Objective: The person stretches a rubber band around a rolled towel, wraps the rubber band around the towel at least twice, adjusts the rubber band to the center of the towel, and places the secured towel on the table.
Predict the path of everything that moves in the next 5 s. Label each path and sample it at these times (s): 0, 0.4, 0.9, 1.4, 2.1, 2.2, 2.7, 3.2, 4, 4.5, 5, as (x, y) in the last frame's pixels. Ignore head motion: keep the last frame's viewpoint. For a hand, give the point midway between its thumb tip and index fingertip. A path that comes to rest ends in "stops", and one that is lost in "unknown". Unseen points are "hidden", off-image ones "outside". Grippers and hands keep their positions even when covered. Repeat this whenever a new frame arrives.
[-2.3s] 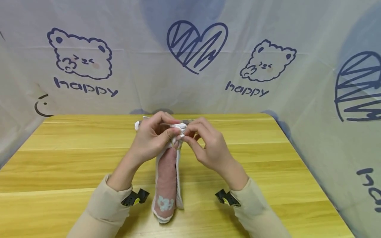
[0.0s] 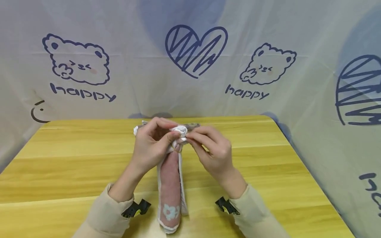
rolled pink and pale blue towel: (171, 180) (171, 183) (163, 184) (161, 185) (160, 182) (160, 184) (162, 176) (162, 175) (175, 178) (175, 169) (184, 171)
thin yellow rubber band: hidden (179, 155) hidden hidden (177, 157) (177, 158) hidden hidden hidden (180, 146) (186, 146)
left hand: (177, 131) (176, 132) (179, 135) (179, 135) (182, 139) (182, 140) (180, 136) (180, 136) (177, 129) (176, 125) (186, 129)
right hand: (186, 135) (186, 137) (185, 143) (184, 148) (184, 148) (183, 149) (186, 146) (188, 145) (185, 140) (189, 133) (188, 131)

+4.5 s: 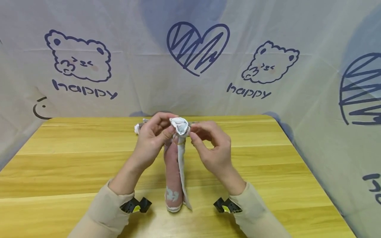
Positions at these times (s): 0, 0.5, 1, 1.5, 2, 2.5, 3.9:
rolled pink and pale blue towel: (174, 167) (184, 169) (174, 169) (174, 174) (171, 179) (170, 178) (162, 188)
thin yellow rubber band: (180, 143) (187, 144) (177, 145) (180, 150) (180, 153) hidden (181, 162)
left hand: (177, 123) (186, 127) (178, 124) (180, 129) (181, 131) (180, 131) (185, 138)
right hand: (189, 130) (189, 129) (184, 136) (183, 136) (181, 139) (181, 139) (189, 149)

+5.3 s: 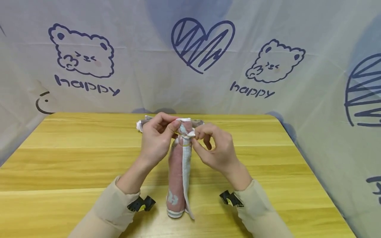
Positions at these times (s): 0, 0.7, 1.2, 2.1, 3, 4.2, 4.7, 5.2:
rolled pink and pale blue towel: (179, 169) (180, 158) (177, 162) (193, 152) (195, 147) (193, 149) (182, 150) (192, 152)
left hand: (178, 121) (185, 122) (185, 125) (186, 126) (189, 133) (186, 132) (170, 127) (184, 128)
right hand: (195, 137) (193, 133) (192, 132) (192, 130) (195, 131) (194, 136) (237, 119) (190, 127)

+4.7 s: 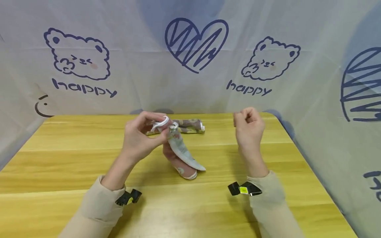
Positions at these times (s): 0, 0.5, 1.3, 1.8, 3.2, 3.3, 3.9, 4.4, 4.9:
rolled pink and pale blue towel: (177, 149) (187, 151) (190, 154) (192, 155) (191, 150) (188, 150) (195, 156) (193, 149) (191, 146)
left hand: (165, 127) (178, 128) (181, 125) (182, 125) (182, 127) (180, 125) (189, 131) (180, 125) (179, 123)
right hand: (232, 117) (184, 126) (186, 123) (187, 123) (190, 124) (189, 125) (197, 124) (191, 125) (193, 121)

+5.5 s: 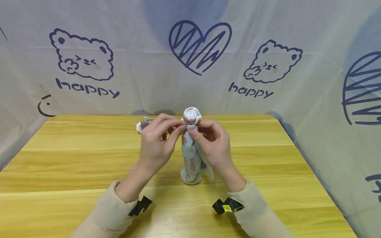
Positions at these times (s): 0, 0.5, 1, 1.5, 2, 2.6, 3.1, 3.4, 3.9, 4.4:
rolled pink and pale blue towel: (191, 148) (191, 152) (211, 150) (195, 148) (190, 152) (191, 156) (192, 152) (190, 163) (186, 171) (181, 171)
thin yellow rubber band: (190, 129) (202, 125) (213, 121) (192, 127) (189, 126) (190, 131) (193, 129) (193, 132) (192, 137) (195, 141)
left hand: (184, 125) (182, 131) (194, 141) (185, 128) (183, 124) (186, 128) (187, 130) (187, 129) (189, 132) (190, 137)
right hand: (192, 128) (191, 132) (208, 120) (195, 124) (191, 127) (190, 131) (196, 126) (193, 125) (197, 130) (194, 126)

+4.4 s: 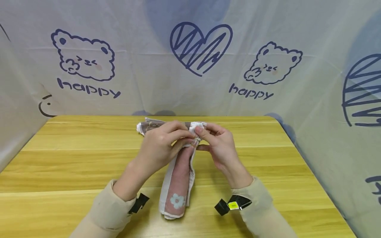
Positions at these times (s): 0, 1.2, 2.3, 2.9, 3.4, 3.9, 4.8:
rolled pink and pale blue towel: (182, 172) (180, 177) (173, 179) (176, 173) (179, 169) stops

